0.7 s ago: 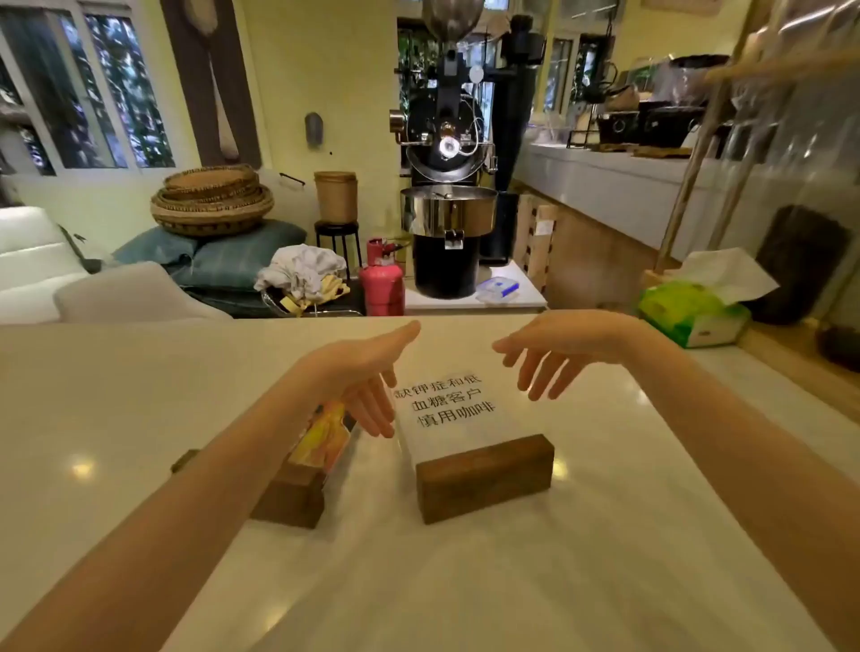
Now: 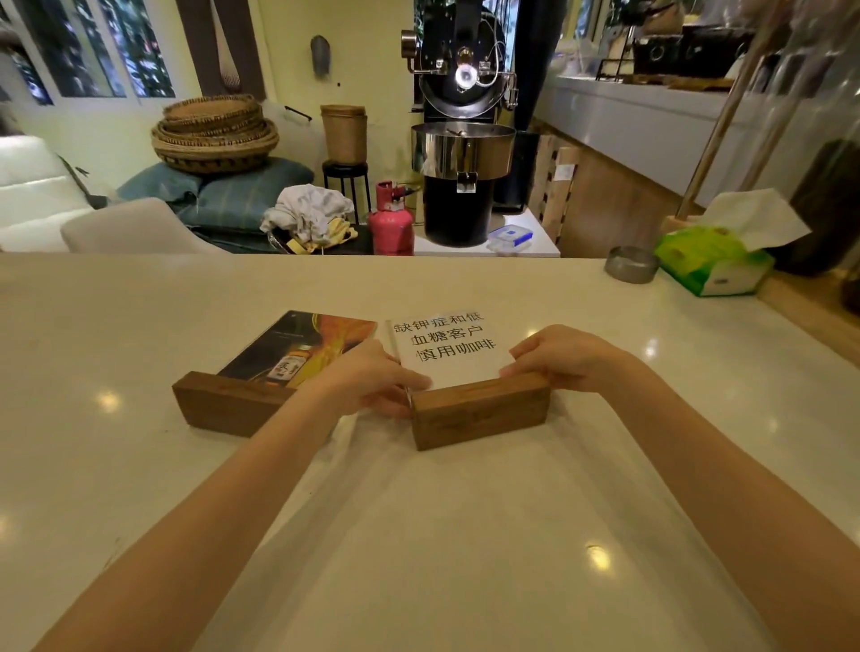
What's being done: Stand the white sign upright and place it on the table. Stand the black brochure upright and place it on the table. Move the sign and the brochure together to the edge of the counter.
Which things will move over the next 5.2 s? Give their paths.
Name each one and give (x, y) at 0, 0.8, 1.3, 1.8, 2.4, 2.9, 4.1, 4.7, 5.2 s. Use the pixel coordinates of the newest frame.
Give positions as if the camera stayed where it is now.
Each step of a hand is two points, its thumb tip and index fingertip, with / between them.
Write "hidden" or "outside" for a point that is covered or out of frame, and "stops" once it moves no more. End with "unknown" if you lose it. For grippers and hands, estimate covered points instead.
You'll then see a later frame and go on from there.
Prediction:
white sign with wooden base: (464, 374) (472, 298) (475, 301) (475, 301) (475, 301) (475, 301) (475, 301) (484, 305) (535, 312)
black and orange brochure with wooden base: (275, 371) (275, 371) (275, 371) (275, 371) (264, 372) (251, 325) (285, 317) (290, 319) (386, 288)
left hand: (430, 387)/(426, 378) (430, 331)/(410, 299) (420, 339)/(405, 319) (249, 331)/(248, 341) (243, 371)/(248, 383) (235, 346)/(237, 331) (281, 346)/(258, 307) (285, 344)/(248, 296) (372, 313)/(347, 269)
right hand: (499, 378)/(505, 370) (500, 340)/(516, 312) (509, 331)/(547, 308) (336, 367)/(350, 375) (310, 381)/(332, 375) (311, 347)/(335, 308) (413, 348)/(415, 337) (510, 331)/(521, 291) (566, 343)/(575, 309)

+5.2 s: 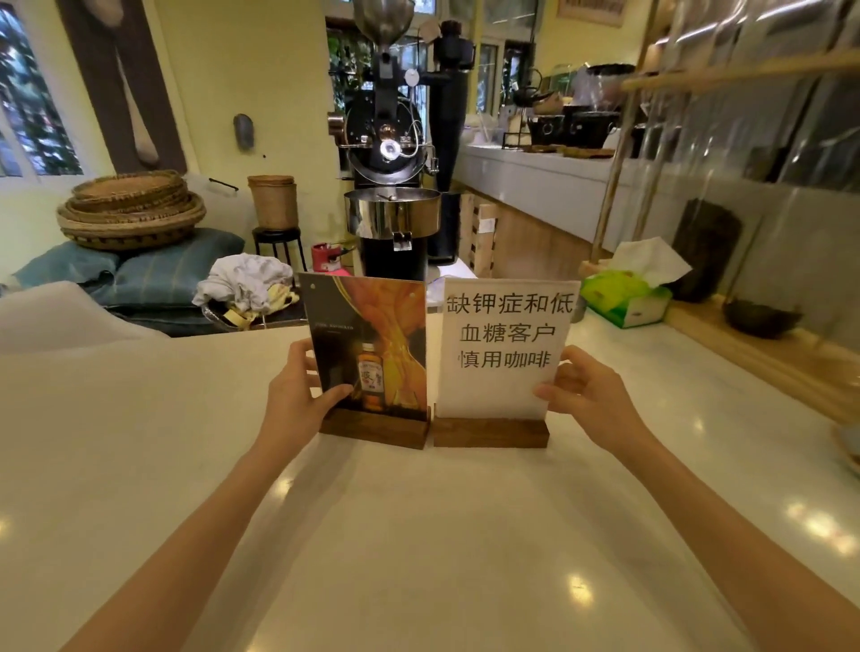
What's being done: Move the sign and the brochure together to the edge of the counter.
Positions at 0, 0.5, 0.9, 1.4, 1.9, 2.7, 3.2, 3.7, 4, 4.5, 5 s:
white sign with wooden base: (501, 363) (646, 350) (745, 344) (812, 344) (827, 344) (831, 339) (827, 341) stops
black and orange brochure with wooden base: (371, 360) (532, 324) (637, 308) (694, 300) (720, 298) (738, 290) (732, 292) (729, 293) (743, 288) stops
left hand: (353, 383)/(323, 343) (508, 342)/(488, 306) (611, 327)/(593, 293) (667, 316)/(653, 279) (693, 313)/(683, 278) (719, 329)/(713, 303) (719, 361)/(718, 363) (716, 359)/(715, 356) (715, 356)/(716, 358) (711, 351)/(712, 353) (718, 356)/(723, 352)
right hand: (534, 388)/(537, 357) (680, 381)/(687, 358) (782, 375)/(790, 347) (845, 373)/outside (855, 375)/outside outside outside outside (762, 233)/(768, 238) (774, 235)/(763, 238) (785, 224)/(796, 249)

